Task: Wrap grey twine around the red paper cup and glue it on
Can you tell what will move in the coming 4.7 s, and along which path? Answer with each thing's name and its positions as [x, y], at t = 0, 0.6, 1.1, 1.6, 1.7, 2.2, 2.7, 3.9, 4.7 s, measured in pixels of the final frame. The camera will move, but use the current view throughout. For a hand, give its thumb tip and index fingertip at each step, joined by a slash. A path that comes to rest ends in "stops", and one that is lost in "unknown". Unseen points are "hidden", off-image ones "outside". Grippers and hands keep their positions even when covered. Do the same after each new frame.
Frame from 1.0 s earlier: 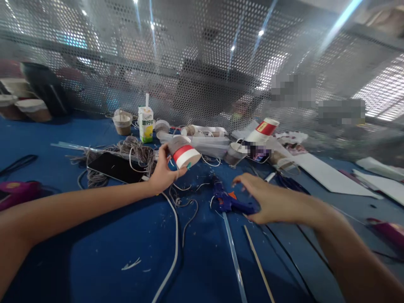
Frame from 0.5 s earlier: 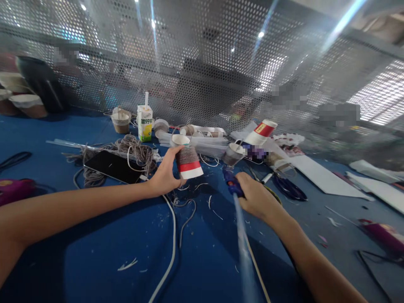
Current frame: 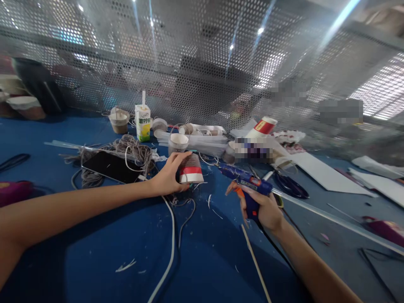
blue hot glue gun: [247, 180] [238, 192] [242, 190] [241, 191] [236, 191] [233, 189] [237, 190] [240, 205] [223, 211]
left hand: [189, 183]/[192, 152] [185, 183]/[193, 157] [185, 183]/[194, 157] [185, 180]/[197, 157] [184, 179]/[196, 157] [185, 178]/[197, 157] [182, 181]/[195, 157] [190, 187]/[196, 156] [194, 189]/[202, 156]
right hand: [242, 185]/[236, 195] [226, 194]/[229, 197] [227, 190]/[230, 194] [228, 189]/[232, 196] [227, 191]/[235, 197] [229, 190]/[241, 195] [231, 189]/[241, 197] [228, 201]/[232, 208] [220, 207]/[230, 211]

